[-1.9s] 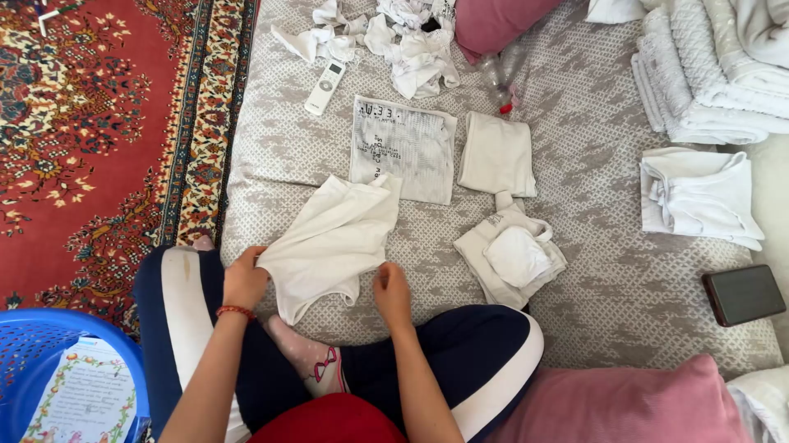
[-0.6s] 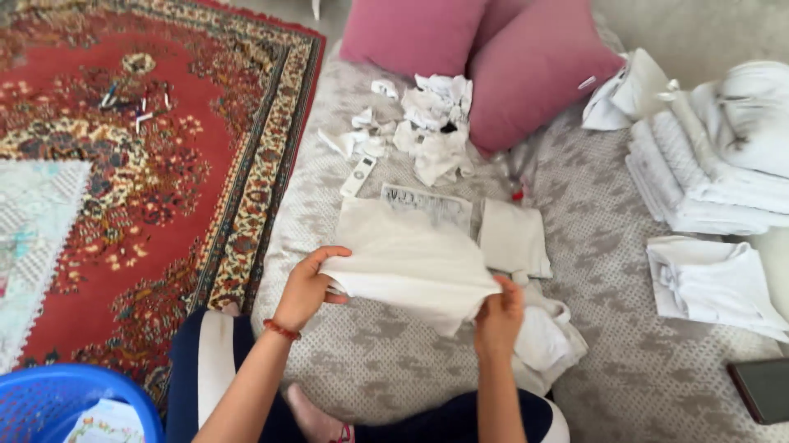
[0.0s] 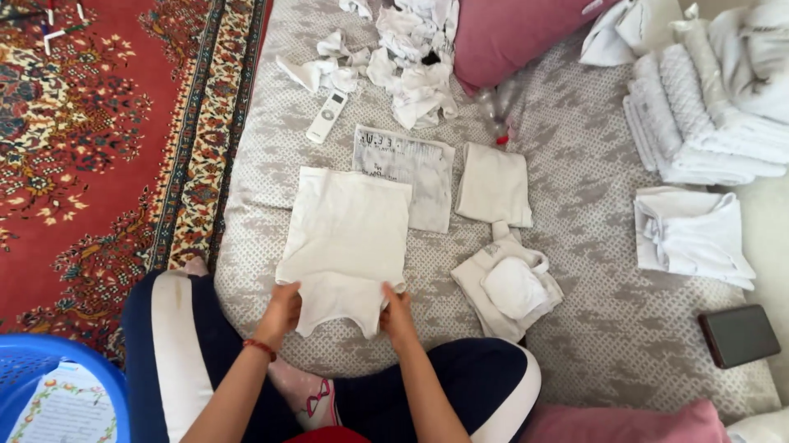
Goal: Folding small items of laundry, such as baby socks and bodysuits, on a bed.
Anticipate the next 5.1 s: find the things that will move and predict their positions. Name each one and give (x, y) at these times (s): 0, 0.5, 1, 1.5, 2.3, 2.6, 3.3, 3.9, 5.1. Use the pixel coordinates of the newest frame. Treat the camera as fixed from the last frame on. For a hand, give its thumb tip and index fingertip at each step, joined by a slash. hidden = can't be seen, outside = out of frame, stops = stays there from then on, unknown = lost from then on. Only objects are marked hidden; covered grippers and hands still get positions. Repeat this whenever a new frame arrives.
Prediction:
white sleeveless baby undershirt: (345, 246) (347, 254) (343, 264) (343, 268) (343, 253) (345, 249) (338, 248) (345, 238) (401, 237)
left hand: (300, 284)/(294, 279) (313, 329)/(296, 335) (305, 231)/(296, 235) (319, 194)/(311, 187) (302, 181)/(295, 177) (301, 176)/(289, 171) (289, 169)/(283, 150) (292, 165)/(288, 163) (283, 116)/(273, 116)
right hand: (390, 285)/(388, 287) (374, 325)/(382, 321) (413, 266)/(413, 259) (404, 217)/(406, 206) (424, 210)/(429, 215) (431, 192)/(438, 192) (399, 188)/(402, 178) (420, 189)/(433, 192) (579, 173)/(585, 162)

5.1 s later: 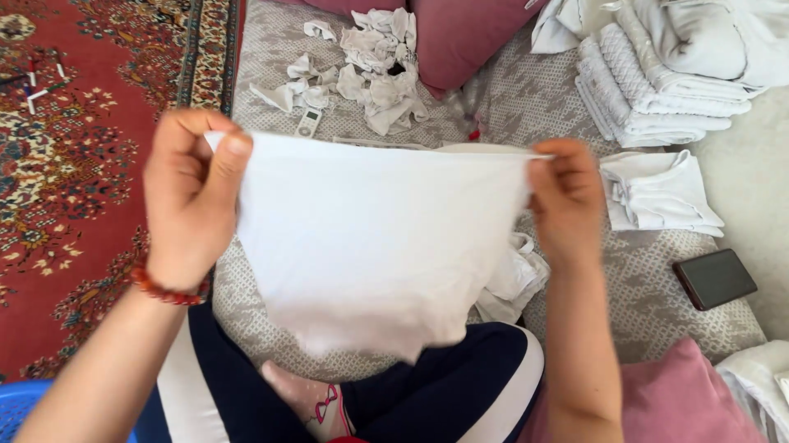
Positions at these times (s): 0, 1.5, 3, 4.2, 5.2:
white sleeveless baby undershirt: (370, 240) (334, 272) (335, 279) (302, 270) (304, 274)
left hand: (243, 140)/(234, 141) (275, 240)/(266, 249) (301, 349)/(272, 345) (396, 218)/(391, 209) (390, 241)/(399, 227)
right hand: (536, 162)/(539, 151) (386, 251)/(395, 256) (376, 355)/(398, 328) (381, 314)/(395, 320) (385, 303)/(399, 310)

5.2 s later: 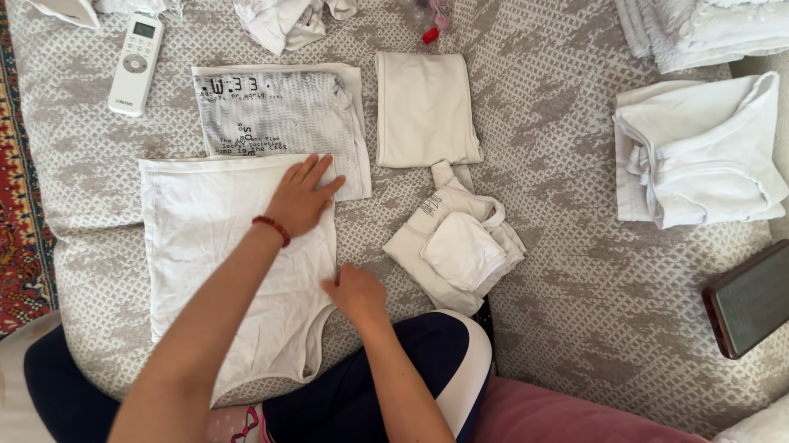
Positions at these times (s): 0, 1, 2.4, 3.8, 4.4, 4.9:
white sleeveless baby undershirt: (216, 252) (227, 255) (249, 267) (244, 271) stops
left hand: (326, 195)/(338, 174) (334, 219)/(334, 193) (342, 309)/(349, 278) (276, 288)/(226, 260) (204, 183)/(164, 173) (191, 208)/(152, 190)
right hand: (326, 276)/(346, 279) (334, 272)/(346, 281) (365, 263)/(373, 263) (299, 265)/(330, 234) (274, 244)/(289, 212) (263, 251)/(277, 218)

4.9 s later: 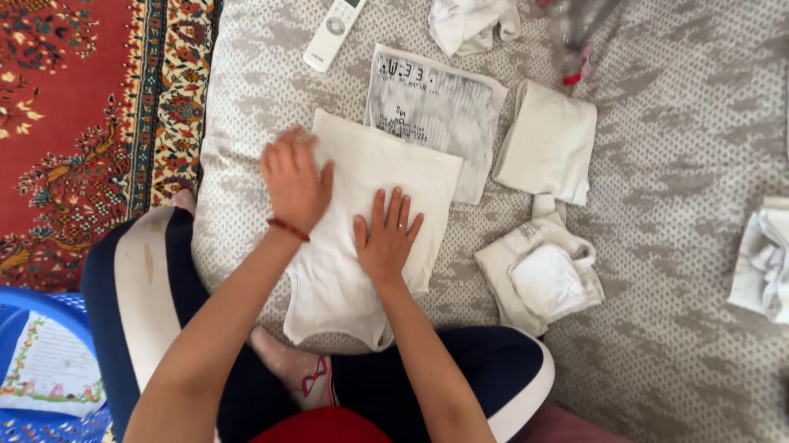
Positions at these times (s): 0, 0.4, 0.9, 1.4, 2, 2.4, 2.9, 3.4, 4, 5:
white sleeveless baby undershirt: (349, 228) (349, 228) (349, 228) (349, 228) (371, 225) (389, 205) (369, 264) (360, 274) (360, 274) (366, 265)
left hand: (325, 162)/(304, 136) (361, 292)/(347, 247) (342, 311)/(335, 274) (291, 223)/(284, 210) (332, 123)/(310, 121) (337, 125)/(333, 109) (280, 279)/(288, 275) (335, 268)/(343, 258) (318, 203)/(302, 172) (298, 183)/(308, 179)
right hand: (358, 220)/(381, 193) (351, 270)/(383, 234) (373, 312)/(388, 271) (446, 258)/(451, 246) (459, 157)/(464, 166) (500, 159)/(501, 145) (439, 295)/(435, 288) (395, 265)/(394, 250) (387, 232)/(418, 207) (430, 220)/(434, 211)

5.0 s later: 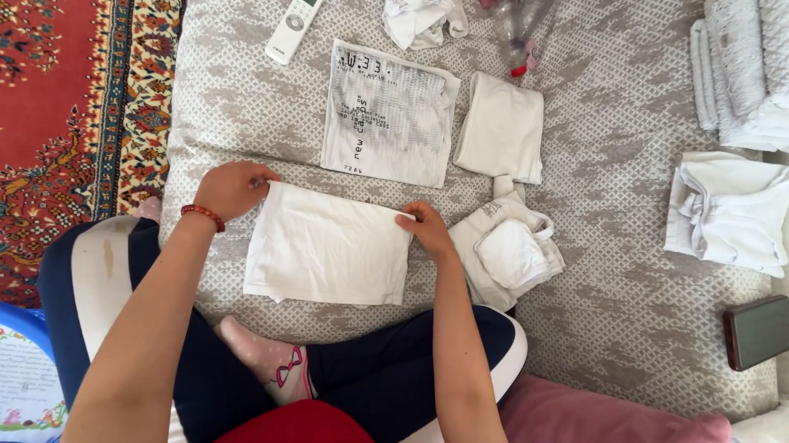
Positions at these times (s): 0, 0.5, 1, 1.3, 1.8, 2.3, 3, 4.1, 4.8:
white sleeveless baby undershirt: (329, 246) (345, 246) (371, 411) (362, 378) (351, 341) outside outside (357, 226) (320, 265)
left hand: (267, 185)/(277, 182) (300, 185)/(300, 180) (406, 302)/(432, 234) (349, 259)/(332, 242) (266, 214)/(278, 188) (380, 370)/(372, 349) (398, 365)/(380, 347) (316, 188)/(307, 147) (293, 312)/(292, 303)
right hand: (397, 218)/(401, 210) (422, 213)/(426, 211) (405, 261)/(400, 249) (469, 248)/(473, 235) (491, 206)/(494, 194) (404, 279)/(406, 258) (429, 297)/(406, 290) (409, 186)/(408, 173) (342, 321)/(343, 310)

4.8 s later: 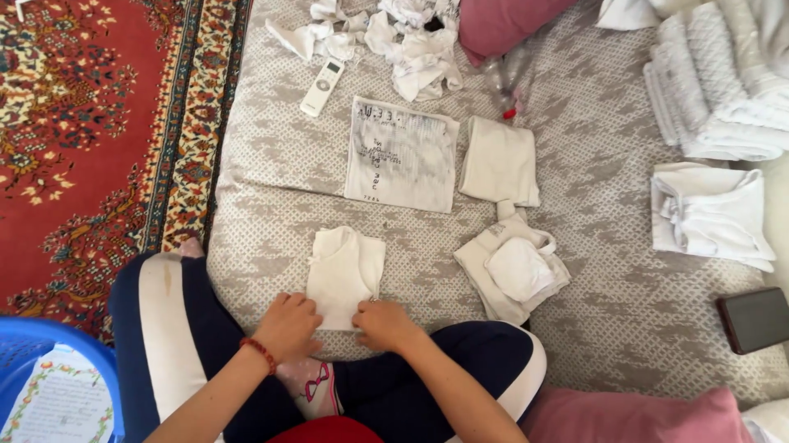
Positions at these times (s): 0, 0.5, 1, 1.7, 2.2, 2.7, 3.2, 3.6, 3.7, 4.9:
white sleeveless baby undershirt: (343, 277) (341, 273) (341, 278) (355, 289) (355, 289) (355, 289) (355, 289) (372, 290) (390, 292) (378, 274)
left hand: (315, 329)/(314, 321) (352, 307)/(351, 279) (356, 308)/(353, 278) (354, 311)/(352, 282) (487, 335)/(498, 270) unknown
right hand: (360, 339)/(360, 329) (355, 251)/(360, 244) (355, 240)/(355, 231) (333, 289)/(338, 262) (325, 312)/(334, 273) (335, 309)/(343, 285) (335, 358)/(329, 361) (351, 322)/(348, 320) (367, 320)/(366, 308) (402, 277)/(408, 272)

